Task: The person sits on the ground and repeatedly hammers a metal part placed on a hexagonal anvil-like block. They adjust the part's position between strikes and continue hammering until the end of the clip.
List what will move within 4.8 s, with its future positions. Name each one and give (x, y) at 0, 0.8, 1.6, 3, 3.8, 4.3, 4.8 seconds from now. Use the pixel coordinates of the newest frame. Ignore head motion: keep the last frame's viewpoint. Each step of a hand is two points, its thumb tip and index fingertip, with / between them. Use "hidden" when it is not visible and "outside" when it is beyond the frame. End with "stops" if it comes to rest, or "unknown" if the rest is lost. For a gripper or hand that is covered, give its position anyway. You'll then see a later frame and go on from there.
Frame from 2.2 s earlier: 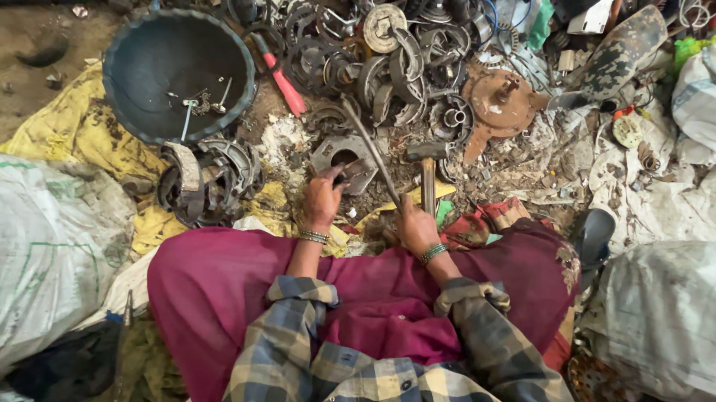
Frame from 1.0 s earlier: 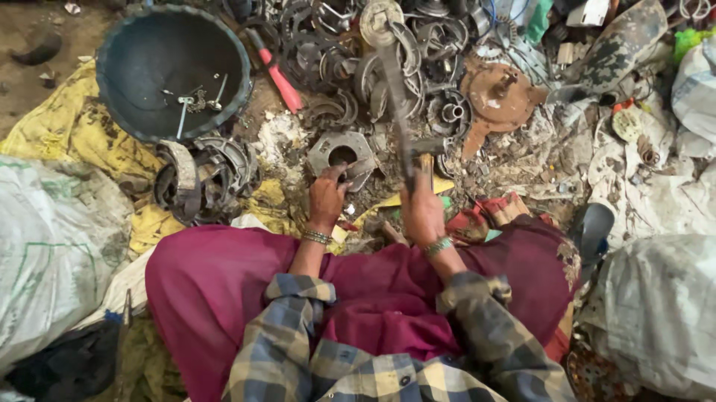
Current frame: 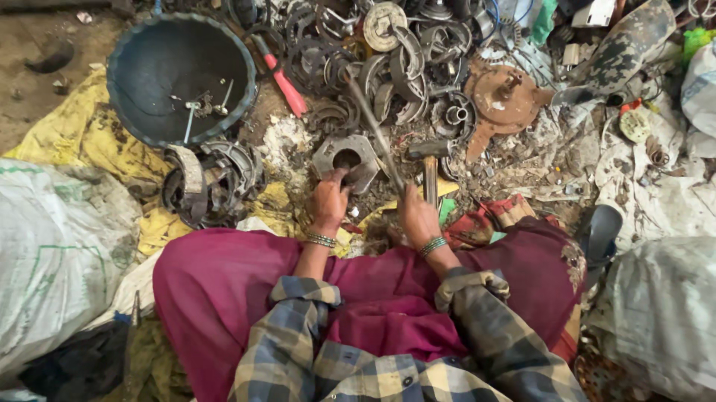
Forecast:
curved machete blade: (377, 132) (516, 165) (381, 129) (384, 136) (388, 127) (384, 128) (379, 146)
right hand: (397, 198)/(408, 185) (423, 183)/(428, 179) (399, 194)/(410, 182) (398, 201)/(411, 194) (405, 202)/(418, 196) (405, 198)/(416, 192) (400, 202)/(412, 195)

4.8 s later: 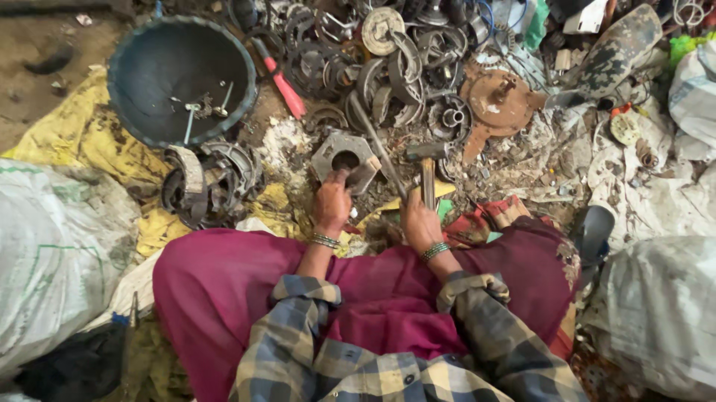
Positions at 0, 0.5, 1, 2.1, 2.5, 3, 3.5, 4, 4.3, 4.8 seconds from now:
curved machete blade: (378, 147) (381, 147) (385, 161) (379, 150) (369, 160) (369, 161) (366, 155) (368, 154) (370, 155) (406, 148)
left hand: (349, 189)/(347, 171) (346, 189)/(344, 170) (343, 187)/(338, 170) (349, 189)/(345, 171) (352, 188)/(347, 171) (349, 186)/(345, 169) (346, 185)/(342, 168) (348, 185)/(343, 169) (343, 188)/(343, 170) (368, 199)/(353, 169)
right hand: (399, 203)/(411, 196) (401, 206)/(413, 197) (399, 213)/(414, 203) (397, 206)/(410, 200) (389, 208)/(400, 202) (398, 210)/(406, 204) (395, 212)/(407, 207) stops

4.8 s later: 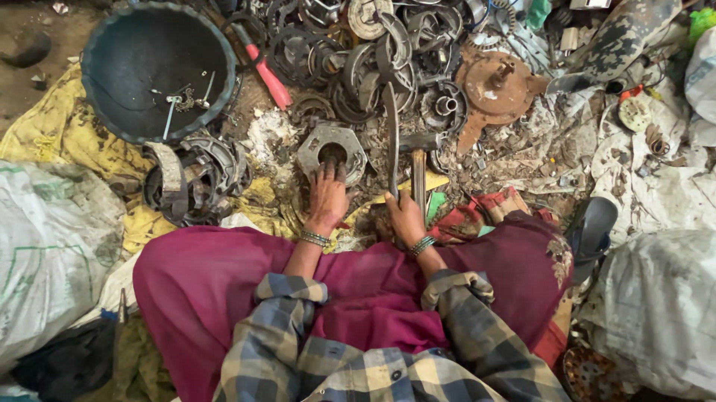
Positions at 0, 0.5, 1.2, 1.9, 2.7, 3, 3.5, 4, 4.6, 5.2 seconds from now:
curved machete blade: (394, 140) (387, 148) (367, 141) (368, 126) (326, 140) (377, 124) (365, 117) (399, 107) (380, 109) (346, 117)
curved brake shoe with tan lining: (350, 170) (362, 163) (293, 148) (303, 147) stops
left hand: (355, 192)/(340, 161) (370, 169)/(355, 150) (287, 146)/(287, 142) (296, 148)/(297, 148) (302, 148)/(299, 148) (301, 147)/(299, 146) (301, 148)/(297, 143) (302, 149)/(300, 146) stops
right hand: (387, 195)/(397, 203) (383, 200)/(391, 205) (381, 208)/(391, 205) (357, 206)/(366, 198) (351, 205)/(364, 192) (358, 189)/(366, 186) (354, 192)/(363, 186) (360, 193)/(367, 186) (362, 181)/(368, 187) (356, 193)/(363, 192)

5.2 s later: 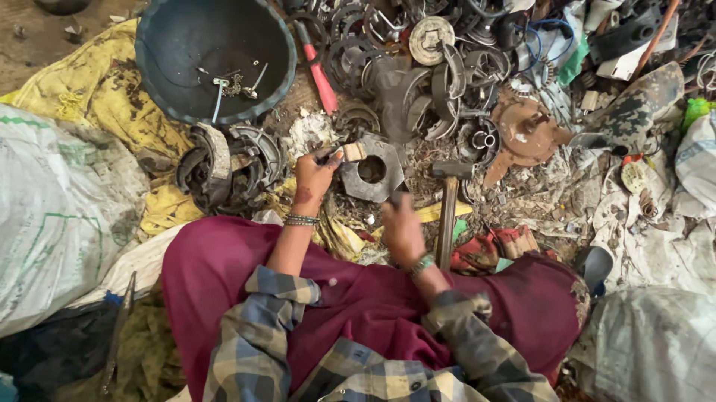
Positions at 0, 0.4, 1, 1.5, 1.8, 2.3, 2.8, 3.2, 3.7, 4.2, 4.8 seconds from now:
curved machete blade: (394, 132) (453, 123) (480, 149) (477, 135) (373, 149) (371, 148) (368, 145) (498, 150) (477, 140) (463, 133) (468, 177)
right hand: (390, 209)/(395, 208) (410, 207)/(413, 204) (410, 209)/(411, 202) (415, 209)/(419, 201) (379, 207)/(392, 205) (378, 201)/(391, 200) (377, 203)/(389, 203) (416, 196)/(411, 197) (410, 206)/(412, 196) (411, 209)/(416, 198) (408, 219)/(412, 213)

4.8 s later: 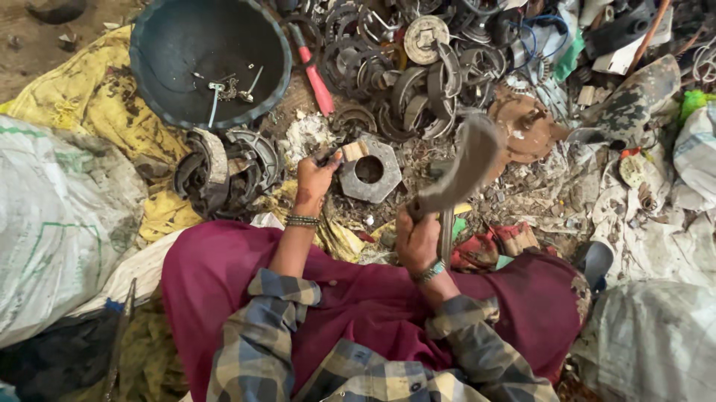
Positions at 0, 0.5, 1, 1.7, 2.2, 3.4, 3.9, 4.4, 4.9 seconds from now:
curved machete blade: (464, 173) (454, 139) (431, 125) (421, 140) (504, 172) (373, 132) (410, 134) (445, 134) (500, 140)
right hand: (405, 216)/(409, 210) (405, 209)/(413, 199) (401, 206)/(405, 202) (398, 202)/(406, 198) (409, 202)/(410, 200) (382, 205)/(394, 204) (391, 203)/(403, 199) (403, 197)/(406, 195) (409, 200)/(409, 196)

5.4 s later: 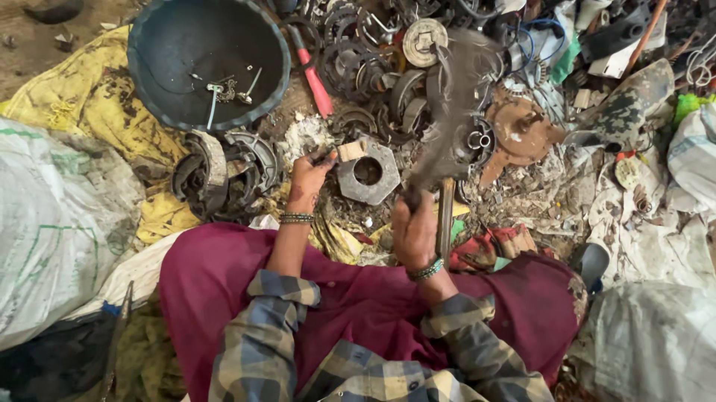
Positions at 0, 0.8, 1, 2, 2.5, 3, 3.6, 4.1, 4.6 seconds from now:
curved machete blade: (450, 123) (375, 163) (393, 131) (369, 142) (363, 157) (367, 160) (361, 161) (372, 177) (366, 178)
curved brake shoe with tan lining: (343, 152) (336, 146) (338, 153) (338, 155) (336, 155) (335, 148) (333, 152) (336, 158) (346, 184)
left hand: (335, 157)/(333, 151) (326, 155)/(326, 152) (326, 156)/(326, 153) (324, 159)/(323, 155) (324, 156)/(323, 154) (322, 156)/(323, 156) (321, 154)/(320, 154) (328, 166)/(326, 164) (341, 205)/(336, 191)
right hand: (402, 208)/(407, 202) (381, 215)/(390, 212) (393, 213)/(399, 213) (374, 203)/(386, 203) (369, 209)/(382, 205) (371, 211)/(382, 204) (369, 217)/(381, 215) (375, 236)/(379, 237) (371, 234)/(381, 230)

